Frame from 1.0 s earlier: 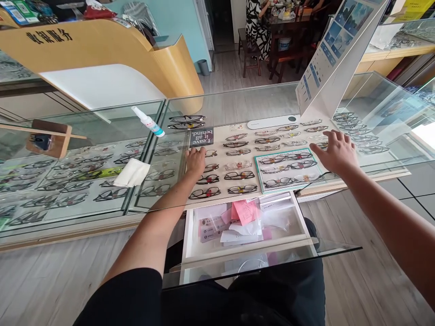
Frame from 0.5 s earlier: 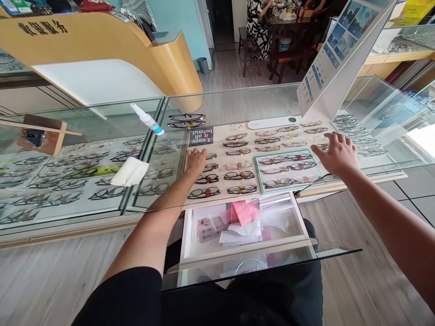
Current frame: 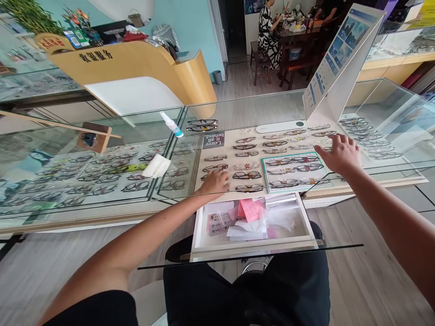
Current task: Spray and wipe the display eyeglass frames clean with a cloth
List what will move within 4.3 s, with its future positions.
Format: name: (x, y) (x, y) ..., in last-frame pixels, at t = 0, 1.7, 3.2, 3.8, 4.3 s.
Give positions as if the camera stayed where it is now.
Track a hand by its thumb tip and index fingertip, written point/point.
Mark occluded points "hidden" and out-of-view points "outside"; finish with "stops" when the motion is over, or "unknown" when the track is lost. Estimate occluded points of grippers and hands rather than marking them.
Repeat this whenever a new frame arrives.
dark-framed eyeglasses: (203, 125) hidden (221, 154) (219, 153) (217, 158)

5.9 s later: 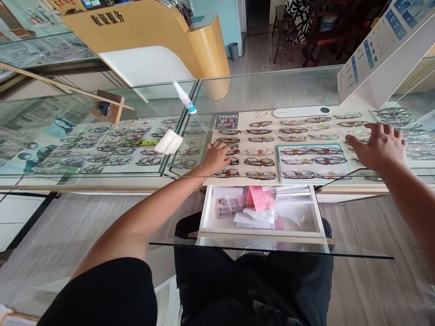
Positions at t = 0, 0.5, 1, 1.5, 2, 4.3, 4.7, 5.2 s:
left hand: (229, 156)/(230, 152) (225, 174)/(221, 176) (223, 176)/(221, 179) (226, 164)/(225, 164) unknown

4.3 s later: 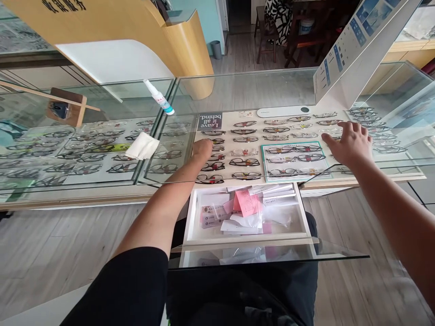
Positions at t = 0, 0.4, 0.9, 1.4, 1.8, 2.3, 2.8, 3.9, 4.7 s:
dark-framed eyeglasses: (213, 134) (213, 134) (213, 134) (215, 133) (215, 132) (214, 133) (216, 134) (206, 142) (206, 142)
white drawer with papers and plastic bags: (246, 216) (246, 216) (246, 216) (246, 216) (246, 216) (246, 216) (246, 216) (250, 228) (247, 197)
hinged glass cabinet panel: (250, 254) (250, 254) (250, 254) (250, 254) (250, 254) (250, 254) (250, 254) (253, 256) (246, 186)
left hand: (215, 149)/(212, 149) (210, 148)/(212, 147) (213, 148)/(214, 145) (214, 137)/(214, 134) (216, 138)/(216, 135) (215, 138)/(214, 137) (217, 140)/(216, 137) (226, 244)/(230, 201) (229, 206)/(208, 193)

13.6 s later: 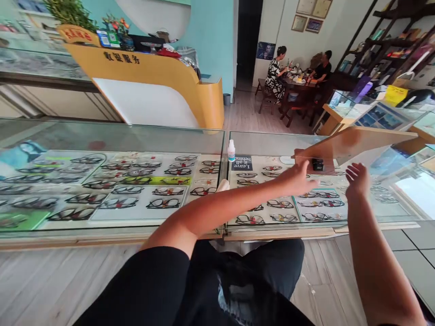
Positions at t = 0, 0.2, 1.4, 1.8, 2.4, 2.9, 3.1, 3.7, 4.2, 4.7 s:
wooden stand mirror: (347, 149) (297, 157) (297, 157) (297, 157) (297, 157) (297, 157) (297, 157) (297, 157) (297, 157) (324, 152)
folded white cleaning cloth: (223, 187) (223, 187) (225, 197) (223, 196) (256, 195) (255, 195) (256, 194) (262, 190) stops
white drawer with pink papers: hidden hidden (155, 248) (146, 251) (146, 250) (143, 255) (144, 257) (138, 262) (140, 268) (133, 271)
hinged glass cabinet panel: hidden hidden (109, 239) (111, 263) (98, 263) (90, 281) (87, 288) (76, 300) (76, 309) (107, 305)
left hand: (319, 184)/(305, 165) (300, 261)/(295, 248) (158, 244)/(151, 249) (145, 297)/(138, 313) (178, 252)/(175, 265) (173, 280)/(173, 282) (175, 289)/(170, 285) (175, 303)/(163, 294) (180, 308)/(166, 295) (179, 298)/(167, 289)
right hand: (360, 160)/(350, 165) (341, 179)/(336, 183) (231, 205)/(228, 192) (229, 206)/(221, 196) (259, 195)/(253, 193) (253, 199)/(250, 191) (252, 200)/(251, 190) (258, 170)/(255, 165) (262, 173)/(261, 171) unknown

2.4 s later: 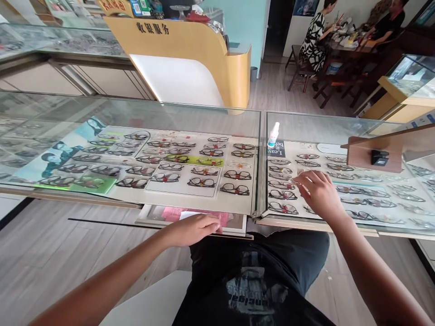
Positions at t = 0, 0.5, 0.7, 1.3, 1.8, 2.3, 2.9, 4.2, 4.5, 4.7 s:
wooden stand mirror: (394, 147) (394, 147) (394, 147) (394, 147) (394, 147) (419, 141) outside outside outside outside
folded white cleaning cloth: (298, 184) (297, 184) (298, 183) (306, 180) stops
white drawer with pink papers: (194, 220) (191, 223) (192, 225) (188, 228) (190, 234) (185, 235) (191, 235) stops
hinged glass cabinet panel: (160, 225) (155, 237) (154, 242) (147, 249) (149, 255) (168, 256) (149, 258) stops
left hand: (223, 227)/(219, 237) (217, 249)/(218, 250) (219, 256)/(215, 252) (220, 267)/(209, 257) (224, 272)/(211, 258) (221, 262)/(210, 253) (219, 253)/(212, 247) (219, 246)/(213, 245) (224, 224)/(222, 224) (230, 210)/(230, 208)
right hand: (301, 184)/(293, 181) (293, 188)/(291, 178) (293, 188)/(292, 177) (297, 156)/(292, 150) (305, 160)/(302, 158) unknown

